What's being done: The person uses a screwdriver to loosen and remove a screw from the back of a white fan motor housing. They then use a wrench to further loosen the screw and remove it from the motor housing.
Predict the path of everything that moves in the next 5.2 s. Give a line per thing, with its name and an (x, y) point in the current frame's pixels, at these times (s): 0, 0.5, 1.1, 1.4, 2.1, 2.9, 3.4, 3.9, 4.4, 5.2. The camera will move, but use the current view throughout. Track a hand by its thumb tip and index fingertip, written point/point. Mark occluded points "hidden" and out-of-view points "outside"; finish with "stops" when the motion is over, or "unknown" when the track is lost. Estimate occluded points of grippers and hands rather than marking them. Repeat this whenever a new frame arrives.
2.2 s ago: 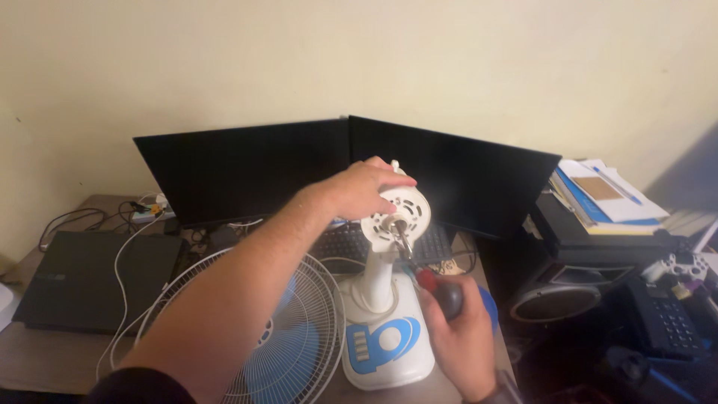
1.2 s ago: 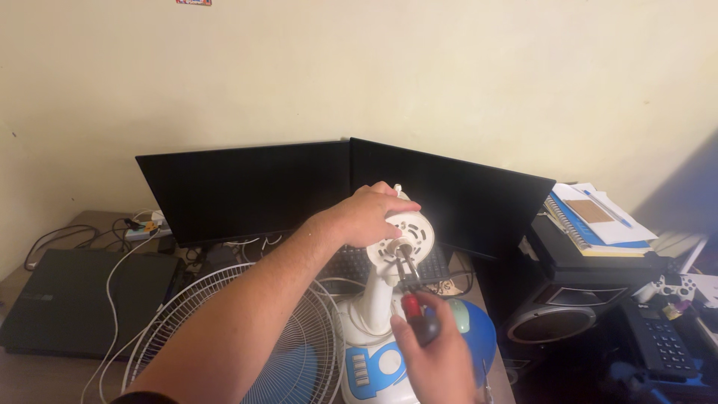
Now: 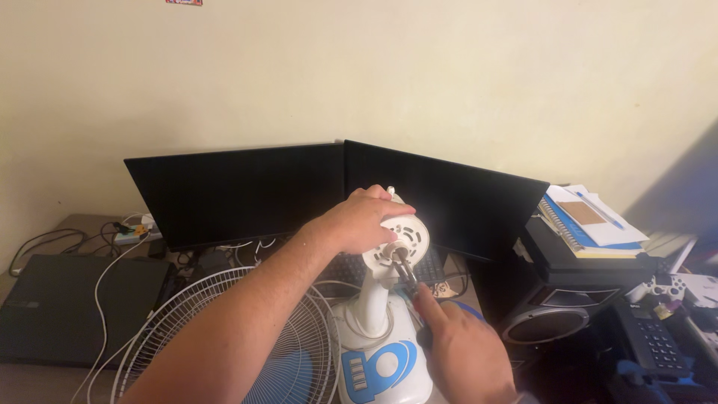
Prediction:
left hand: (392, 241)/(412, 213) (390, 241)/(410, 211) (389, 290)/(397, 296) (392, 270)/(400, 270) (397, 270)/(406, 276) (401, 271)/(410, 278) (395, 269)/(412, 277) (404, 277)/(412, 281) (398, 273)/(410, 277) (394, 269)/(408, 274)
right hand: (414, 331)/(422, 284) (410, 315)/(414, 298) (424, 343)/(408, 290) (421, 341)/(404, 302) (419, 348)/(420, 281) (427, 343)/(420, 294) (415, 331)/(431, 299) (448, 344)/(418, 302) (432, 339)/(422, 295) (422, 330)/(423, 294)

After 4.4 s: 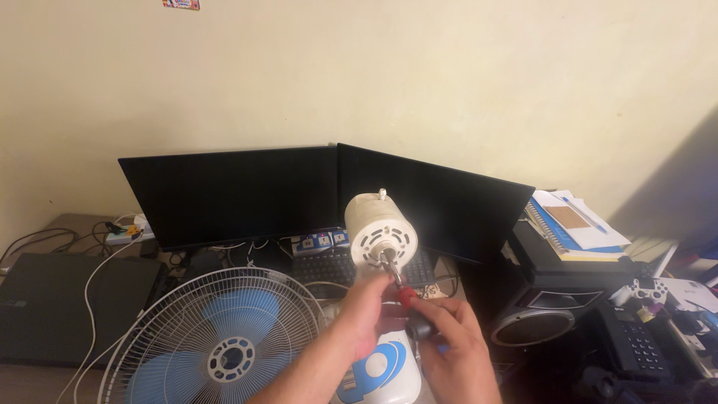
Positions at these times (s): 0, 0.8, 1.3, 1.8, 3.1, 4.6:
red and black screwdriver: (407, 297) (405, 304) (406, 300) (397, 302) (407, 300) (440, 369)
left hand: (388, 274)/(400, 279) (385, 271)/(399, 276) (388, 270)/(397, 272) (386, 268)/(392, 272) (383, 270)/(401, 274) (360, 320)/(355, 307)
right hand: (420, 338)/(411, 295) (410, 330)/(412, 295) (400, 341)/(425, 289) (427, 342)/(401, 301) (405, 326)/(429, 295) (435, 379)/(441, 373)

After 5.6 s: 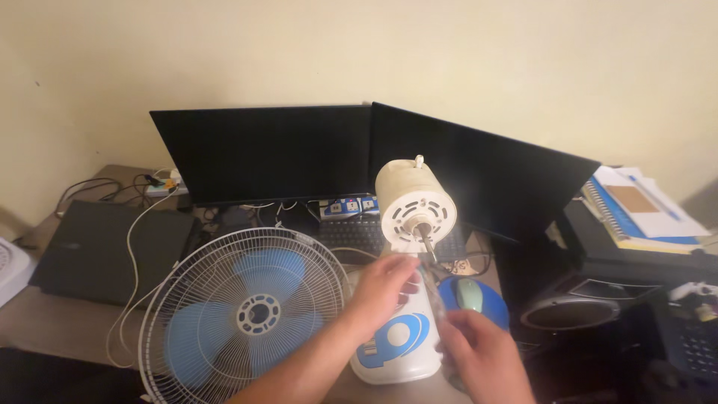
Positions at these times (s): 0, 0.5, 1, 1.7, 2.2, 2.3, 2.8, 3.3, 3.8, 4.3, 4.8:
slim silver screwdriver: (434, 297) (428, 297) (428, 291) (429, 279) (435, 283) (436, 281) (431, 283) (433, 283) (403, 274) (407, 265) (422, 268)
left hand: (410, 265)/(418, 266) (414, 261)/(423, 253) (415, 257)/(423, 253) (419, 256)/(426, 261) (414, 254)/(427, 255) (414, 256)/(424, 258) (413, 255)/(424, 257) (416, 252)/(428, 257) (406, 253)/(410, 252) (393, 246)/(400, 248) (411, 254)/(414, 246)
right hand: (443, 326)/(444, 327) (429, 314)/(429, 319) (428, 308)/(434, 313) (429, 305)/(443, 293) (429, 296)/(438, 276) (431, 299)/(435, 278) (426, 296)/(429, 264) (421, 294)/(430, 266) (409, 297)/(407, 266) (414, 294)/(408, 269) (434, 304)/(426, 279)

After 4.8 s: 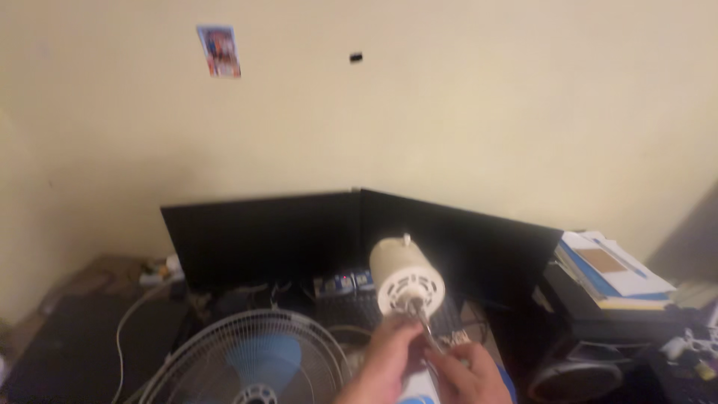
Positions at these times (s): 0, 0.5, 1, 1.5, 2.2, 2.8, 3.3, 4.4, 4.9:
slim silver screwdriver: (431, 340) (443, 354) (442, 355) (437, 346) (455, 350) (470, 329) (462, 329) (460, 324) (457, 321)
left hand: (420, 326)/(422, 318) (424, 325)/(435, 330) (424, 325)/(436, 332) (427, 331)/(435, 334) (409, 334)/(422, 342) (412, 271)/(391, 250) (374, 288)/(370, 287) (376, 327)/(409, 339) (435, 316)/(451, 327)
right hand: (445, 377)/(435, 351) (443, 368)/(450, 346) (442, 371)/(447, 344) (439, 370)/(442, 346) (466, 368)/(466, 347) (481, 344)/(488, 332) (471, 347)/(477, 335) (463, 345)/(461, 327) (471, 344)/(466, 332)

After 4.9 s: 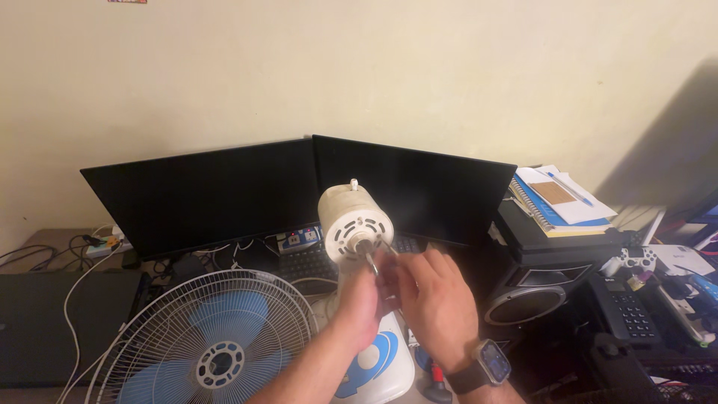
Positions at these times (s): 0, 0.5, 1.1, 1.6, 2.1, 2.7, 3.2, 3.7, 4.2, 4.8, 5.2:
slim silver screwdriver: (394, 255) (401, 265) (405, 269) (400, 263) (408, 273) (399, 265) (402, 265) (419, 256) (393, 249) (386, 252) (380, 248)
left hand: (377, 254)/(393, 262) (391, 255)/(399, 258) (394, 254)/(401, 260) (394, 254)/(405, 262) (395, 257)/(405, 268) (391, 256)/(401, 267) (391, 260)/(404, 264) (364, 275)/(368, 274) (356, 228)/(362, 198) stops
right hand: (404, 274)/(399, 263) (398, 275)/(405, 253) (402, 276)/(404, 259) (407, 278)/(406, 265) (406, 283)/(409, 266) (404, 284)/(401, 267) (404, 276)/(409, 266) (421, 269)/(431, 255) (394, 262)/(403, 249) (385, 264)/(391, 251) (381, 259)/(388, 249)

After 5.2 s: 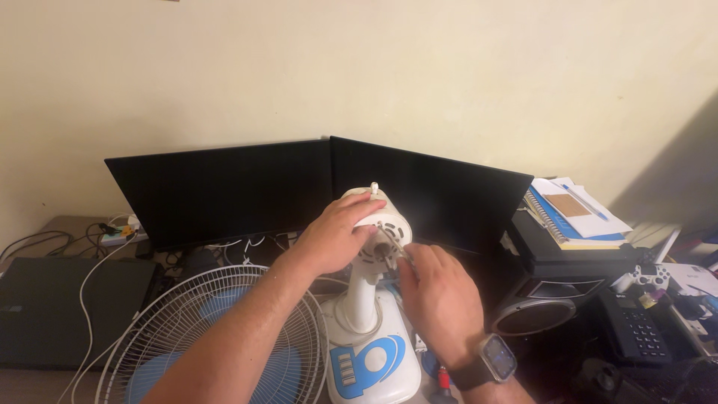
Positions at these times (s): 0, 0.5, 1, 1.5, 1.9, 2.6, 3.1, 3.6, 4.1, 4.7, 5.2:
slim silver screwdriver: (401, 251) (402, 251) (393, 244) (395, 234) (391, 241) (407, 246) (389, 242) (399, 265) (379, 269) (369, 269) (368, 268)
left hand: (372, 231)/(381, 204) (373, 231)/(382, 205) (374, 233)/(384, 205) (376, 244)/(385, 224) (367, 239)/(375, 228) (380, 242)/(380, 223) (382, 245)/(377, 210) (348, 259)/(336, 230) (350, 257)/(338, 222) stops
right hand: (401, 263)/(408, 253) (402, 263)/(410, 253) (406, 266)/(404, 252) (407, 262)/(394, 249) (390, 256)/(398, 249) (405, 252)/(417, 233) (407, 273)/(392, 250) (405, 275)/(411, 261) (380, 292)/(381, 274) (371, 291)/(372, 273) (369, 291)/(369, 273)

